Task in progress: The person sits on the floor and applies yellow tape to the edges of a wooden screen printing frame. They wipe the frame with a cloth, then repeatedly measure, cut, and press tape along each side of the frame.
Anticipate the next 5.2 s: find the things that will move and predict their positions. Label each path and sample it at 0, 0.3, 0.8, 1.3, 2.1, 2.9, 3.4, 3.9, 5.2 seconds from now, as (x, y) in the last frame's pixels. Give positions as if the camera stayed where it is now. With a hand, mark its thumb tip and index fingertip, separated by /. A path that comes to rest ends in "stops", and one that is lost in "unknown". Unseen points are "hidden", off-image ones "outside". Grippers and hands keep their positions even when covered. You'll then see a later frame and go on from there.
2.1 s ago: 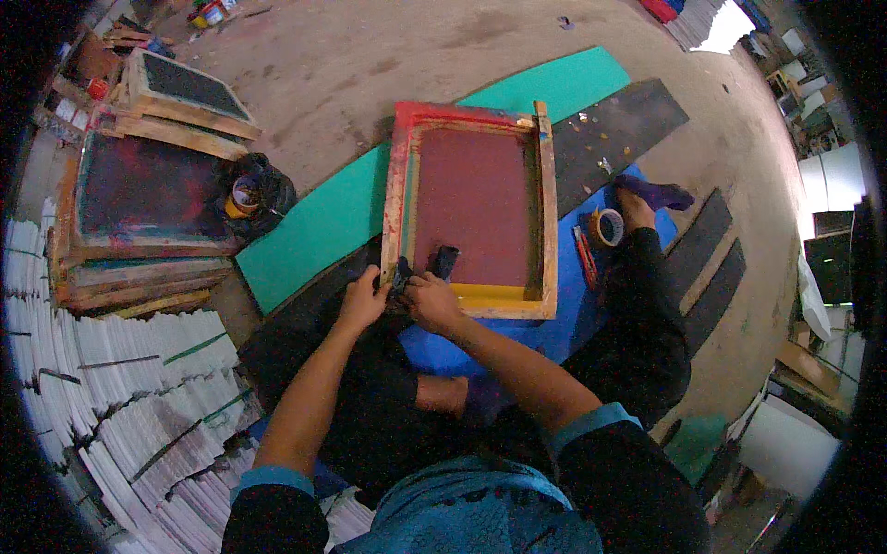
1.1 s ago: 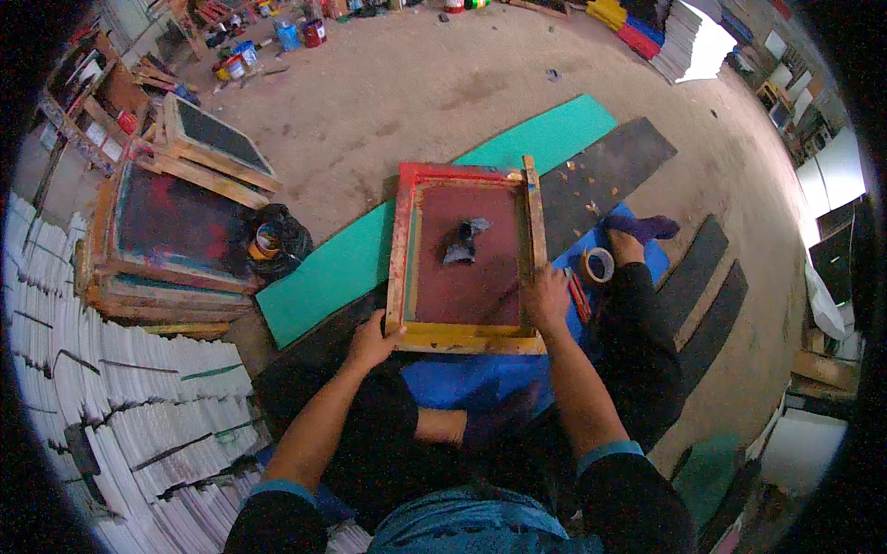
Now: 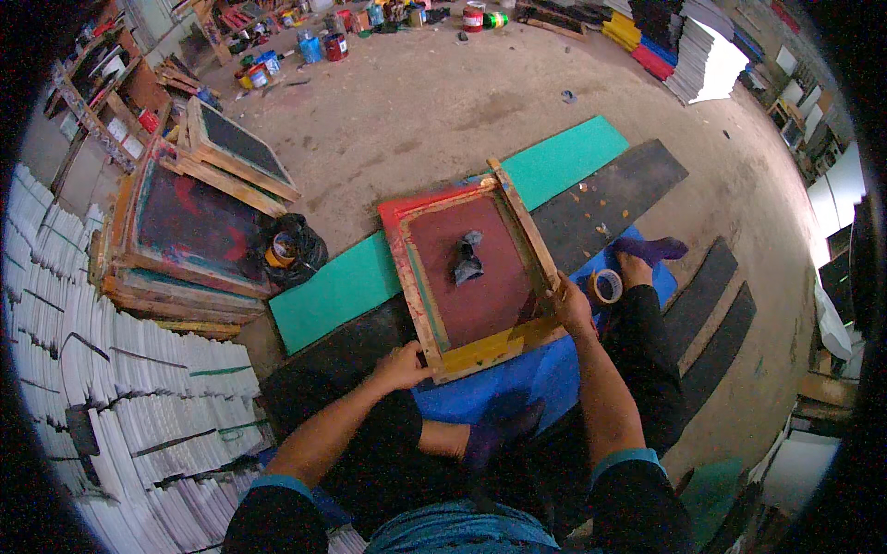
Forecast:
wooden screen printing frame with red mesh: (468, 271) (469, 270) (465, 272) (453, 264) (433, 271) (448, 284) (448, 291) (457, 289) (460, 289)
gray cloth rag: (467, 259) (467, 259) (467, 259) (467, 259) (467, 259) (467, 259) (443, 281) (444, 253) (444, 253)
left hand: (428, 371)/(418, 347) (403, 330)/(422, 304) (421, 337)/(400, 299) (401, 274)/(375, 258) (365, 302)/(329, 290) (368, 319)/(351, 301) (368, 321)/(356, 297) (377, 318)/(363, 292) (369, 327)/(355, 299)
right hand: (552, 294)/(561, 281) (543, 319)/(574, 306) (551, 307)/(573, 287) (507, 342)/(519, 334) (477, 337)/(472, 319) (501, 347)/(507, 335) (459, 293)/(475, 267) (502, 307)/(511, 281) (588, 276)/(592, 276)

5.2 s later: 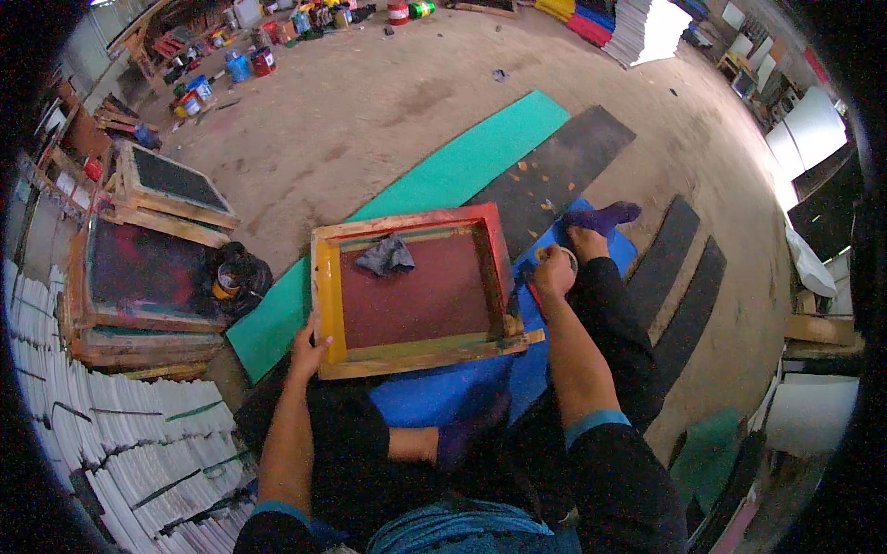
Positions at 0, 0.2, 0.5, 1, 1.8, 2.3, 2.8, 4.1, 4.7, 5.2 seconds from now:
roll of yellow tape: (561, 262) (544, 263) (498, 291) (405, 355) (378, 371) (401, 357) (393, 359) (492, 368) (480, 372) (528, 346)
left hand: (329, 341)/(311, 314) (329, 339)/(310, 312) (375, 330)/(359, 307) (351, 301)/(341, 298) (384, 337)/(375, 334) (381, 339)/(376, 334) (378, 330)/(376, 335) (352, 351)/(349, 357) (342, 344)/(339, 345) (330, 348)/(326, 350)
right hand: (543, 256)/(548, 255) (544, 248)/(546, 249) (509, 262)/(509, 263) (417, 304)/(421, 306) (383, 336)/(393, 322) (408, 358)/(415, 325) (416, 350)/(409, 324) (509, 359)/(507, 338) (498, 366)/(499, 343) (530, 354)/(529, 332)

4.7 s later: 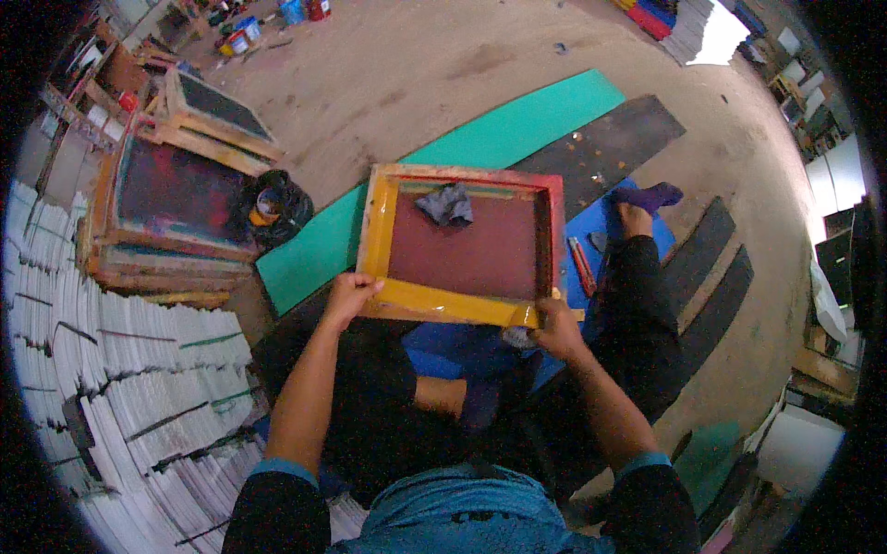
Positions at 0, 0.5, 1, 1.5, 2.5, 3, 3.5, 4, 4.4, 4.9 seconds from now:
roll of yellow tape: (521, 328) (575, 309) (600, 331) (599, 329) (600, 330) (599, 322) (596, 324) (592, 322) (590, 320) (580, 325)
left hand: (381, 284)/(377, 285) (369, 286)/(363, 289) (376, 307)/(371, 309) (370, 309)/(364, 307) (369, 322)/(363, 319) (372, 311)/(369, 310) (370, 306)/(363, 306) stops
right hand: (533, 329)/(538, 306) (567, 321)/(569, 298) (591, 343)/(599, 318) (599, 340)/(607, 316) (598, 338)/(599, 327) (602, 330)/(604, 320) (596, 331)/(595, 320) (594, 327)/(592, 319) (590, 324)/(588, 315) (574, 334)/(575, 312)

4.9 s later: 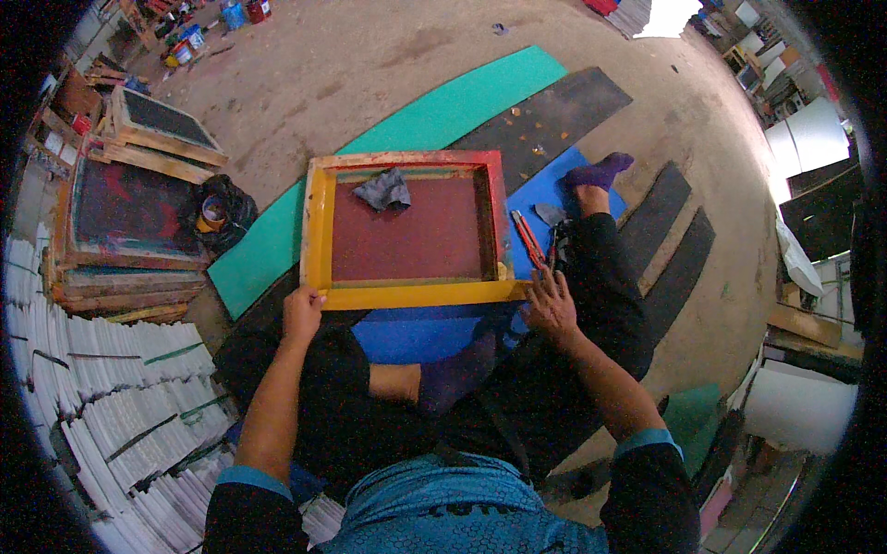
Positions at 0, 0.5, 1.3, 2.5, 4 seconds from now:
roll of yellow tape: (535, 298) (538, 297) (556, 283) (557, 296) (553, 298)
red utility knife: (528, 240) (528, 240) (528, 240) (528, 240) (519, 302)
right hand: (529, 307)/(528, 284) (528, 306)/(535, 273) (549, 286)/(556, 278) (531, 301)/(524, 280) (524, 326)/(527, 307)

